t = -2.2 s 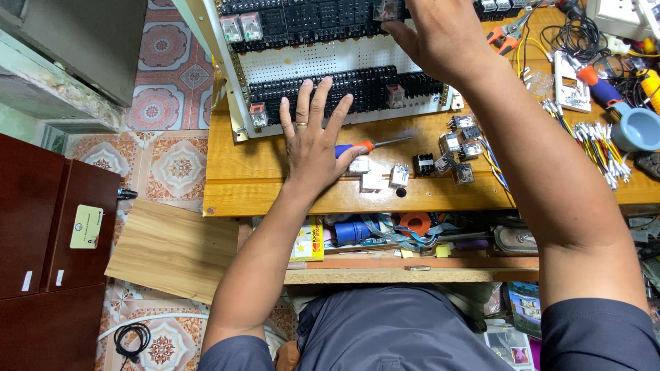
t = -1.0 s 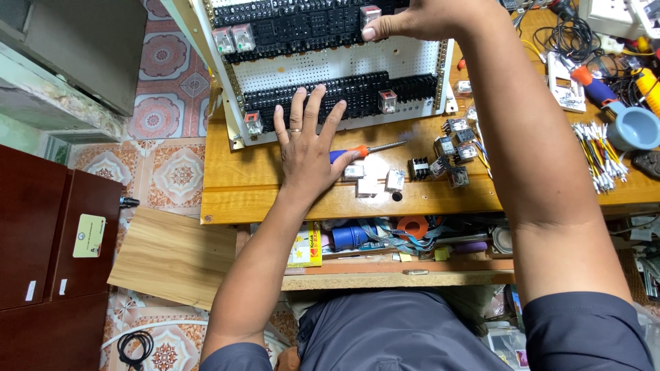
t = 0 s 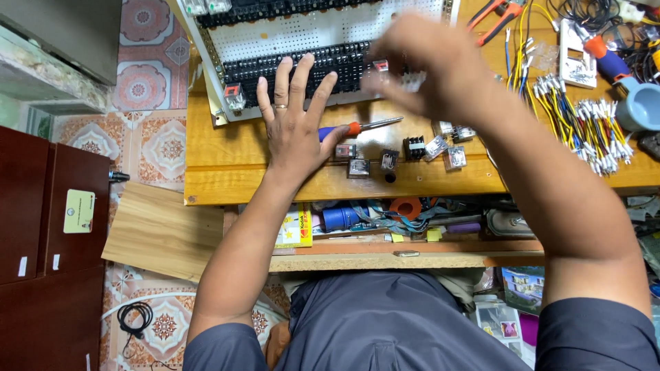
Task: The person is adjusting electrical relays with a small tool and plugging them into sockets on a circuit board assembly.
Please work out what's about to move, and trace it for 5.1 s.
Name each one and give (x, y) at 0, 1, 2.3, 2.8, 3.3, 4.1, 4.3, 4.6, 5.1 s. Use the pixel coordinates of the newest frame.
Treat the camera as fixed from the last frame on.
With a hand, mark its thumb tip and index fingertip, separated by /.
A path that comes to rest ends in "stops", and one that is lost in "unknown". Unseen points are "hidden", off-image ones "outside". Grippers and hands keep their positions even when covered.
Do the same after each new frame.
clear relay with red top: (359, 168) (386, 154) (380, 82) (369, 78) stops
clear relay with red top: (345, 153) (345, 153) (345, 153) (345, 153) (345, 153) (345, 153) (345, 153) (345, 150) (373, 150)
left hand: (349, 127)/(334, 74) (346, 126)/(334, 74) (347, 125)/(334, 74) (346, 122)/(332, 73) (355, 93)/(340, 40) stops
right hand: (361, 112)/(369, 101) (386, 167)/(384, 137) (364, 105)/(383, 74) (349, 94)/(373, 71) (351, 91)/(368, 65) (357, 85)/(369, 41) (353, 107)/(366, 100) (346, 165)/(340, 131) (379, 155)/(364, 137)

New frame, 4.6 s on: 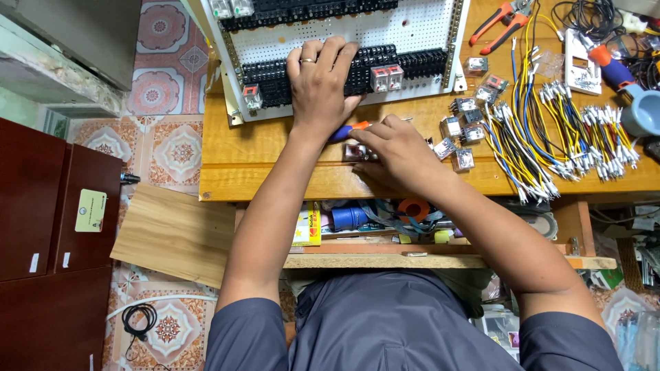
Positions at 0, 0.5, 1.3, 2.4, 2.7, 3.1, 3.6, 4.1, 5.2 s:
clear relay with red top: (356, 151) (384, 150) (399, 123) (403, 128) (397, 135) stops
left hand: (364, 93)/(353, 45) (366, 93)/(353, 46) (366, 92)/(354, 46) (399, 138)/(393, 138) (396, 144)/(387, 147) (394, 144)/(385, 148) (393, 143)/(385, 143) (393, 145)/(386, 147) (384, 139)/(382, 136)
right hand: (356, 166)/(351, 133) (389, 155)/(376, 137) (408, 127)/(410, 110) (401, 132)/(414, 116) (391, 141)/(403, 122) (392, 138)/(401, 123) (394, 140)/(404, 124) (391, 143)/(401, 126) (396, 145)/(403, 128)

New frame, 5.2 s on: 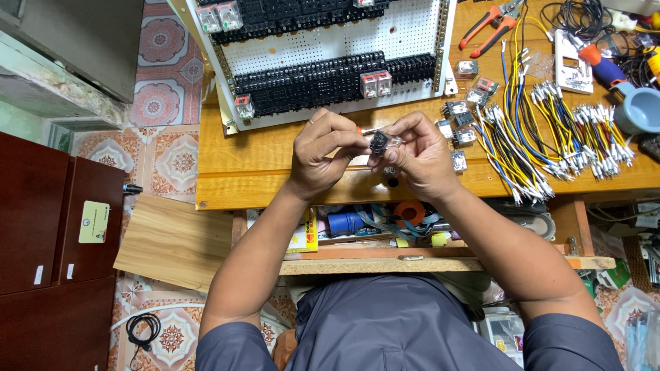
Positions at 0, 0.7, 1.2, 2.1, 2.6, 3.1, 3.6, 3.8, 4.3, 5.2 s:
clear relay with red top: (385, 143) (383, 146) (376, 142) (357, 92) (356, 90) stops
black relay block with white label: hidden hidden hidden hidden (414, 156) (414, 156) (414, 156) (414, 156) (418, 152) (442, 119)
left hand: (370, 146)/(369, 143) (370, 148)/(368, 149) (375, 145)/(367, 112) (344, 106)/(335, 82) (359, 89)/(329, 57) (354, 86)/(331, 58) (365, 89)/(328, 61) (364, 88)/(328, 61) (368, 96)/(328, 61) (368, 94)/(328, 61)
right hand: (385, 151)/(392, 134) (384, 153)/(390, 137) (387, 150)/(386, 130) (354, 101)/(356, 83) (356, 98)/(356, 83) (355, 97)/(355, 78) (407, 124)/(408, 95) (416, 158)/(413, 129) (416, 162)/(413, 136) (448, 133)/(460, 103)

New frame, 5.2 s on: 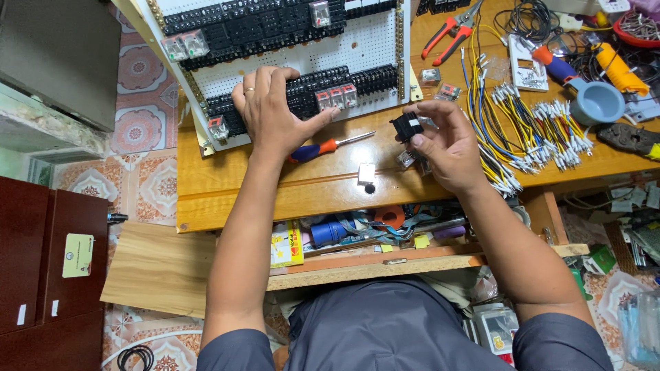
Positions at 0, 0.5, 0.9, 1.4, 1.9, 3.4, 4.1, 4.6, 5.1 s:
black relay block with white label: (406, 127) (394, 136) (445, 86) (466, 14) (448, 14) (423, 15) outside hidden hidden
right hand: (414, 139)/(421, 111) (399, 146)/(401, 119) (442, 100)/(453, 72) (466, 27)/(474, 1) (443, 17)/(460, 6) (428, 16)/outside (425, 6)/outside (503, 289)/(514, 295) outside

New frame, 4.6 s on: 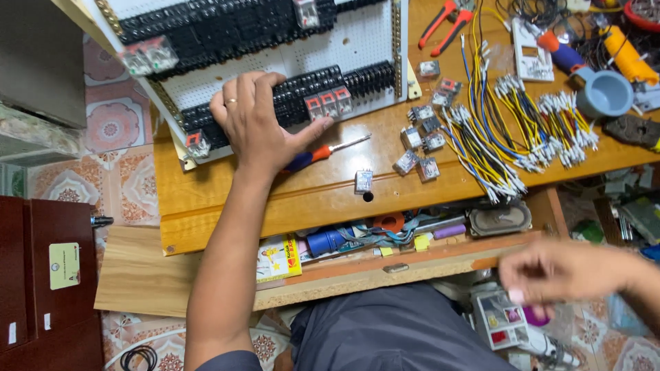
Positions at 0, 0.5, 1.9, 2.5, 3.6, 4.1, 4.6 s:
clear relay with black base: (430, 124) (430, 124) (428, 111) (409, 132) (373, 140) (350, 65) (282, 14)
left hand: (331, 119)/(282, 85) (336, 112)/(287, 78) (330, 116)/(277, 83) (323, 113)/(275, 82) (316, 108)/(279, 81) (311, 109)/(276, 81) (317, 113)/(273, 86)
right hand: (508, 295)/(519, 301) outside (439, 121)/(433, 98) (417, 142)/(410, 108) (384, 134)/(369, 115) (346, 75)/(354, 48) (297, 16)/outside

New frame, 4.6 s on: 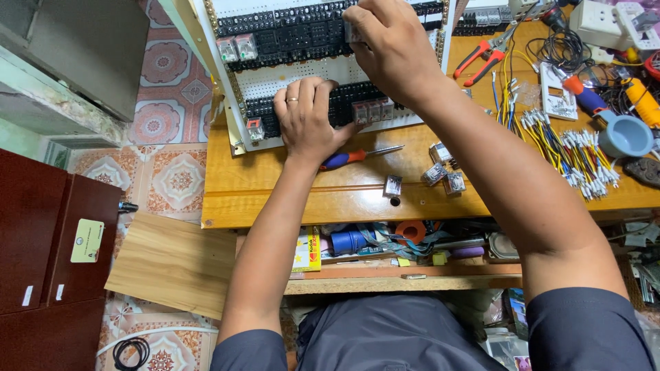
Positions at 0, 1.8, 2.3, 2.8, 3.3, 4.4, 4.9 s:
clear relay with black base: (439, 153) (439, 153) (442, 150) (444, 141) (455, 118) (460, 112) (444, 121)
left hand: (368, 116)/(331, 90) (352, 116)/(333, 86) (366, 112)/(332, 87) stops
right hand: (364, 34)/(351, 17) (418, 30)/(431, 19) (453, 163)/(441, 141) (451, 152)/(443, 129) (458, 133)/(457, 100) (453, 127)/(453, 96) (432, 130)/(444, 103)

